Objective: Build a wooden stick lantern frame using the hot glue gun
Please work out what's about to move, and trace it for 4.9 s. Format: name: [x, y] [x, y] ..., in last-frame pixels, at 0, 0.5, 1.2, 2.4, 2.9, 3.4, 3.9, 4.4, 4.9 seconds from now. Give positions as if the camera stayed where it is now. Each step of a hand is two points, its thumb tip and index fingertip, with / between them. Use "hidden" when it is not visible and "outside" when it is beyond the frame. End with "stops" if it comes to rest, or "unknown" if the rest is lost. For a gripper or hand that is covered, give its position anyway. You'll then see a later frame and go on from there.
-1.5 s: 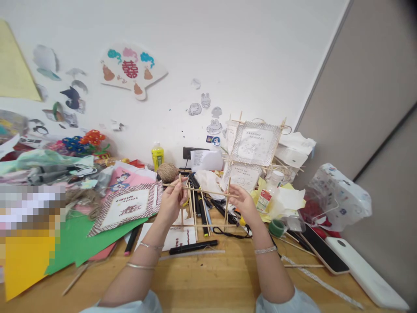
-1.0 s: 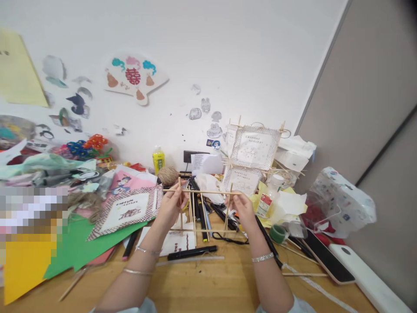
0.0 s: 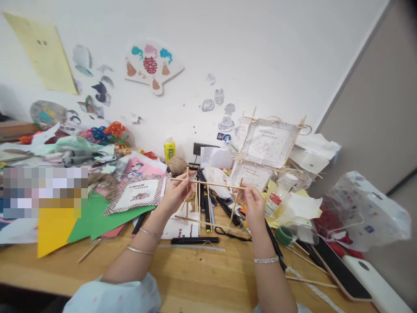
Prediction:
wooden stick frame: [211, 203] [215, 203] [220, 204] stops
left hand: [190, 177]/[196, 172] [191, 180]/[196, 174] [195, 181]/[201, 176] [199, 181]/[204, 185] [195, 178]/[202, 179] [192, 179]/[200, 177] [195, 178]/[199, 177] stops
right hand: [246, 188]/[240, 186] [248, 189]/[242, 184] [253, 189]/[246, 186] [254, 192]/[250, 187] [251, 191]/[245, 189] [256, 189]/[248, 186] [257, 189]/[250, 184] [251, 190]/[250, 183] [249, 190]/[248, 183]

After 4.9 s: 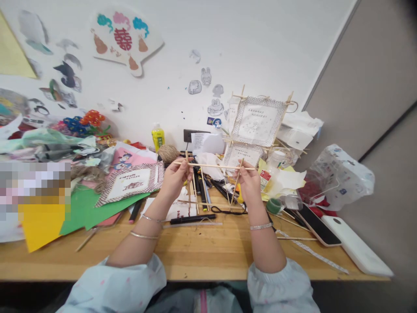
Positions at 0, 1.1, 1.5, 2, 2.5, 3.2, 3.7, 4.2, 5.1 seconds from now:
wooden stick frame: [212, 185] [211, 185] [195, 179] [191, 183] [192, 183] [192, 183] [191, 183] stops
yellow hot glue gun: [239, 194] hidden hidden hidden hidden [242, 193] [246, 181] [251, 167] [213, 168]
left hand: [188, 161]/[192, 160] [186, 159]/[191, 159] [167, 155]/[173, 154] [166, 160]/[173, 158] [167, 160]/[173, 159] [167, 160]/[172, 159] [167, 160]/[173, 159] [168, 160]/[174, 159] [167, 161]/[170, 162]
right hand: [240, 167]/[239, 162] [241, 167]/[239, 162] [224, 159]/[222, 155] [223, 165]/[221, 161] [232, 166]/[227, 163] [242, 185]/[246, 189] unknown

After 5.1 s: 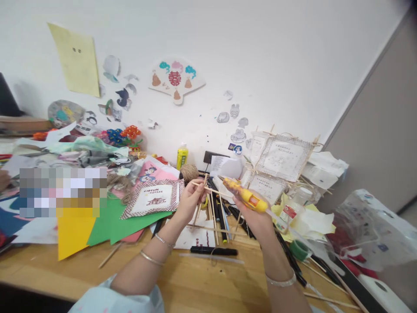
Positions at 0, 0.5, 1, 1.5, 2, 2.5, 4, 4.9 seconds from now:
yellow hot glue gun: [248, 197] [231, 200] [230, 200] [229, 201] [228, 195] [283, 191] [248, 225] [248, 225]
right hand: [236, 197]/[237, 194] [225, 201]/[234, 209] [224, 201]/[234, 211] [224, 202]/[235, 212] [224, 195]/[234, 203] [276, 196]/[277, 193] [243, 205]/[239, 207] [245, 200]/[241, 195]

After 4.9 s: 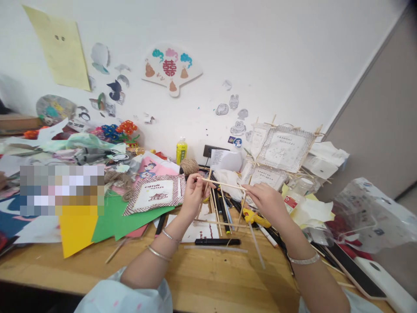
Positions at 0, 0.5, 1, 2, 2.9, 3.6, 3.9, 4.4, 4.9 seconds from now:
right hand: [247, 193]/[242, 187] [248, 191]/[242, 185] [247, 192]/[241, 185] [247, 189]/[249, 196] stops

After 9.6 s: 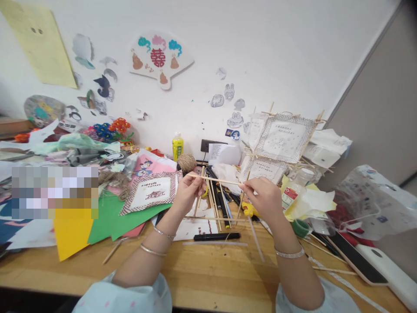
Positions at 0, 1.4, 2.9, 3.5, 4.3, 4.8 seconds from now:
right hand: [242, 186]/[245, 190] [249, 191]/[250, 169] [250, 183]/[247, 181] stops

